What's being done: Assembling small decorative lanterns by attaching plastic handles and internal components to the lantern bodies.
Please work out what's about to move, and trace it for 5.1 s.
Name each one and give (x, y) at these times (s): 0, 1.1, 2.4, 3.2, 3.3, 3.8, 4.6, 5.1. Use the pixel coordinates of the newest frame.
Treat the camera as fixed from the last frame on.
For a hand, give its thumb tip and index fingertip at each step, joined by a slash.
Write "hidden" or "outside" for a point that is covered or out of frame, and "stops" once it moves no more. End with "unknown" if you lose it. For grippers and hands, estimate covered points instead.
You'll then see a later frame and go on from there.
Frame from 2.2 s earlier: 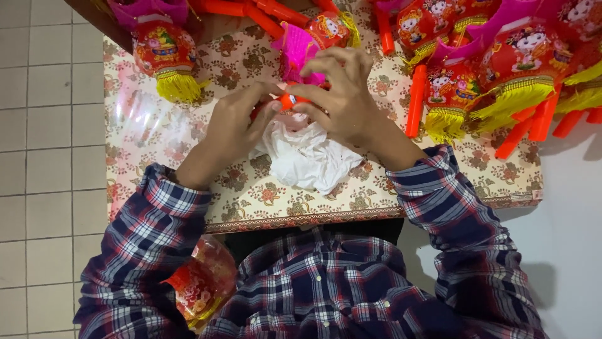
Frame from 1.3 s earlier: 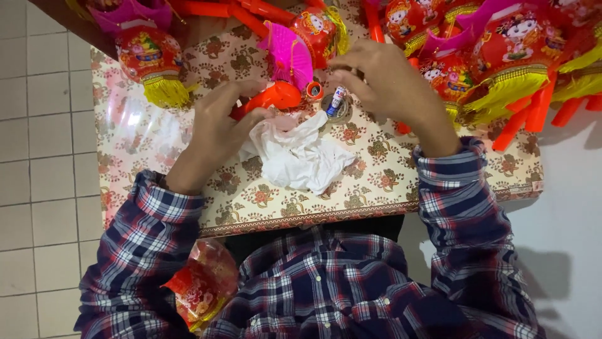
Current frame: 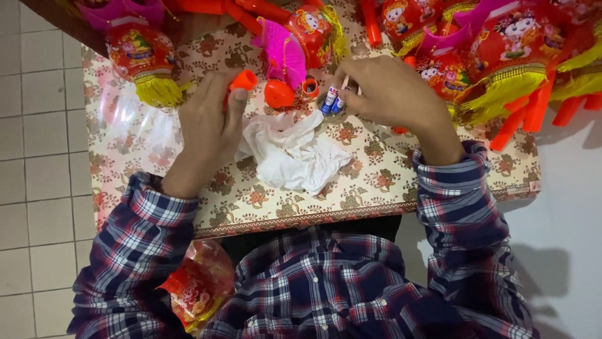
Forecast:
orange-red plastic tube handle: (237, 88) (259, 100) (259, 100) (256, 99) (256, 99) (258, 101) (258, 104) (251, 92)
small orange-red handle cap: (309, 88) (296, 97) (289, 95) (291, 92) (291, 93) (289, 95) (284, 100) (286, 89)
left hand: (241, 89)/(245, 79) (262, 106)/(263, 91) (249, 97)/(250, 90) (259, 103)/(249, 90) (261, 103)/(246, 92) (263, 107)/(254, 94) (265, 109)/(255, 95) (243, 99)/(242, 74)
right hand: (340, 93)/(340, 89) (293, 108)/(294, 87) (288, 108)/(291, 83) (289, 102)/(293, 79) (291, 102)/(293, 79) (286, 106)/(291, 84) (282, 117)/(291, 93) (317, 68)/(295, 46)

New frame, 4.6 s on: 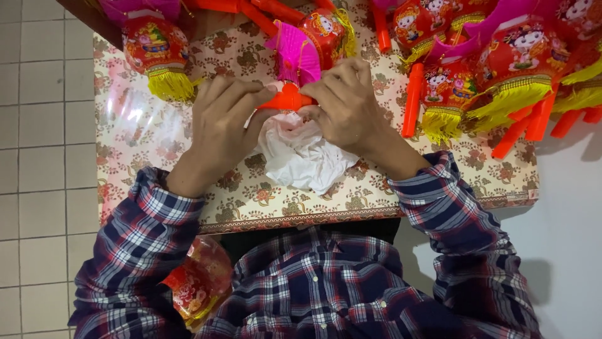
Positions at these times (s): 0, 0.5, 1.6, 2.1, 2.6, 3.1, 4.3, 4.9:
red lantern with pink top and yellow fringe: (315, 40) (315, 40) (252, 59) (285, 102) (293, 117) (282, 104) (267, 79) (294, 114)
orange-red plastic tube handle: (273, 101) (268, 88) (175, 33) (264, 111) (266, 133) (220, 90) (192, 72) (234, 85)
crumpled white cloth: (304, 154) (304, 154) (279, 159) (305, 113) (305, 108) (313, 100) (299, 123) (294, 91)
left hand: (279, 106)/(271, 91) (261, 95)/(260, 70) (240, 70)/(206, 42) (291, 127)/(265, 96) (297, 152)/(271, 114) (274, 130)/(244, 83) (218, 99)/(259, 77) (283, 135)/(260, 86)
right hand: (297, 114)/(304, 91) (334, 67)/(313, 45) (285, 171)/(261, 158) (290, 116)/(291, 72) (302, 107)/(297, 82) (313, 98)/(304, 65) (289, 119)/(294, 110) (311, 86)/(297, 83)

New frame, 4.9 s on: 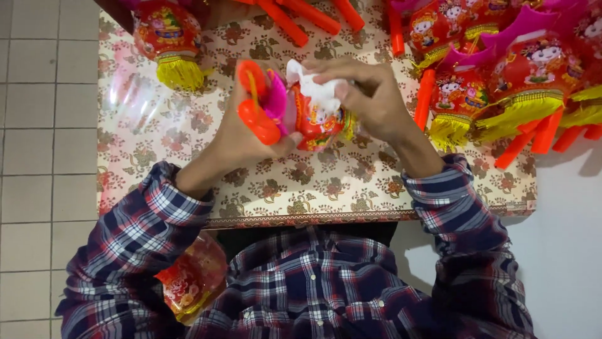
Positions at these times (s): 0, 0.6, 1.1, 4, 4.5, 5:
red lantern with pink top and yellow fringe: (309, 113) (251, 41) (285, 82) outside outside outside
orange-red plastic tube handle: (251, 79) (167, 30) (185, 43) hidden hidden outside
crumpled white cloth: (316, 89) (316, 91) (306, 121) stops
left hand: (297, 133)/(278, 82) (256, 70)/(215, 30) (256, 87)/(245, 36) (592, 74)/outside (601, 63)/outside (601, 67)/outside
right hand: (332, 86)/(316, 82) (321, 103)/(325, 85) (324, 108)/(345, 50) unknown

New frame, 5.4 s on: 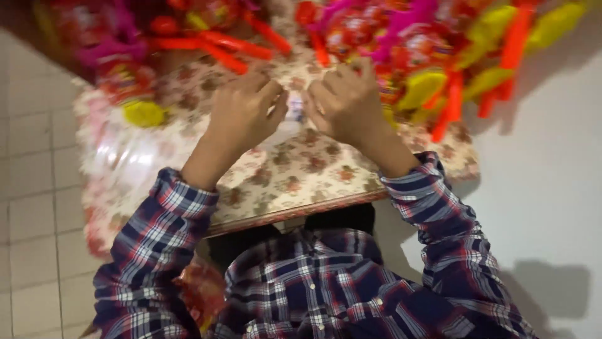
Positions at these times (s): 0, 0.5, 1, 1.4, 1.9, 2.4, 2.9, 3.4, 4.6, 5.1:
red lantern with pink roof and yellow tassel fringe: (124, 81) (160, 72) (216, 83) (304, 24) (318, 23) (300, 41) (314, 30) (323, 42) stops
orange-red plastic tube handle: hidden hidden hidden hidden (199, 46) (217, 76) (240, 91) (247, 93) stops
small orange-red handle cap: hidden hidden hidden hidden hidden (229, 67) (255, 83) (266, 89) stops
left hand: (286, 88)/(278, 95) (187, 97)/(139, 60) (208, 92)/(179, 61) (239, 107)/(210, 34) (210, 45)/(207, 34) (219, 84)/(217, 65) (247, 97)/(233, 83) (249, 92)/(242, 81) (254, 102)/(236, 89) (251, 102)/(242, 95)
right hand: (306, 89)/(318, 92) (218, 108)/(218, 90) (230, 113)/(200, 72) (319, 39)/(329, 3) (343, 12)/(314, 17) (313, 37)/(327, 20) (297, 55)/(298, 11) (255, 111)/(269, 79) (261, 91)/(268, 84) (259, 95)/(261, 83)

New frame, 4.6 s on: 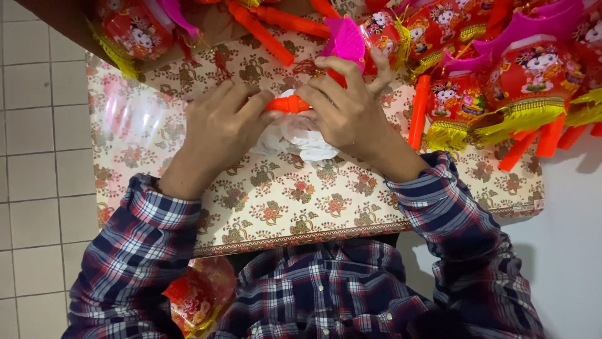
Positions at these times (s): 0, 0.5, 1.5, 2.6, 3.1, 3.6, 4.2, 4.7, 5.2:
orange-red plastic tube handle: (278, 105) (278, 105) (257, 98) (279, 112) (275, 148) (282, 137) (286, 130) (282, 126) (289, 131)
blue and white AA battery: (354, 119) (354, 119) (354, 119) (354, 119) (351, 108) (354, 109) (342, 89) (315, 139) (313, 132)
small orange-red handle cap: (301, 104) (298, 103) (307, 84) (282, 96) stops
left hand: (287, 114)/(265, 97) (282, 113)/(269, 102) (265, 100)/(266, 95) (284, 120)/(288, 104) (275, 133)/(274, 131) (282, 135)/(282, 123) (297, 135)/(286, 117) (293, 135)/(289, 111) (297, 139)/(297, 118)
right hand: (296, 102)/(302, 91) (292, 105)/(296, 91) (305, 94)/(315, 71) (346, 138)/(323, 107) (353, 125)/(343, 94) (351, 114)/(346, 101) (346, 102)/(360, 89) (328, 149)/(336, 146) (319, 136)/(315, 134)

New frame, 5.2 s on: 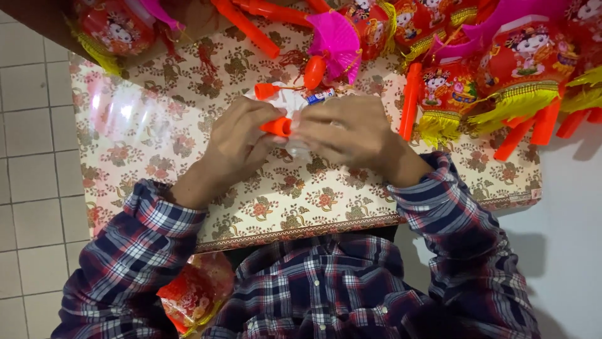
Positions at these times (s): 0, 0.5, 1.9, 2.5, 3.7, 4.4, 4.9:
orange-red plastic tube handle: (274, 126) (268, 119) (253, 98) (254, 101) (265, 110) (269, 102) (265, 102)
blue and white AA battery: (320, 97) (312, 103) (256, 96) (266, 89) hidden hidden hidden
small orange-red handle cap: (265, 91) (265, 91) hidden (279, 93) (287, 106) (293, 95) (290, 96)
left hand: (282, 134)/(282, 112) (278, 126)/(276, 107) (247, 108)/(260, 83) (260, 102)/(262, 82) (274, 125)/(260, 103) (266, 110)/(260, 105) (271, 110)/(264, 96)
right hand: (303, 130)/(299, 129) (310, 111)/(308, 90) (318, 81)/(304, 75) (282, 100)/(282, 94) (284, 112)/(286, 99) (291, 97)/(292, 85) (288, 97)/(288, 86)

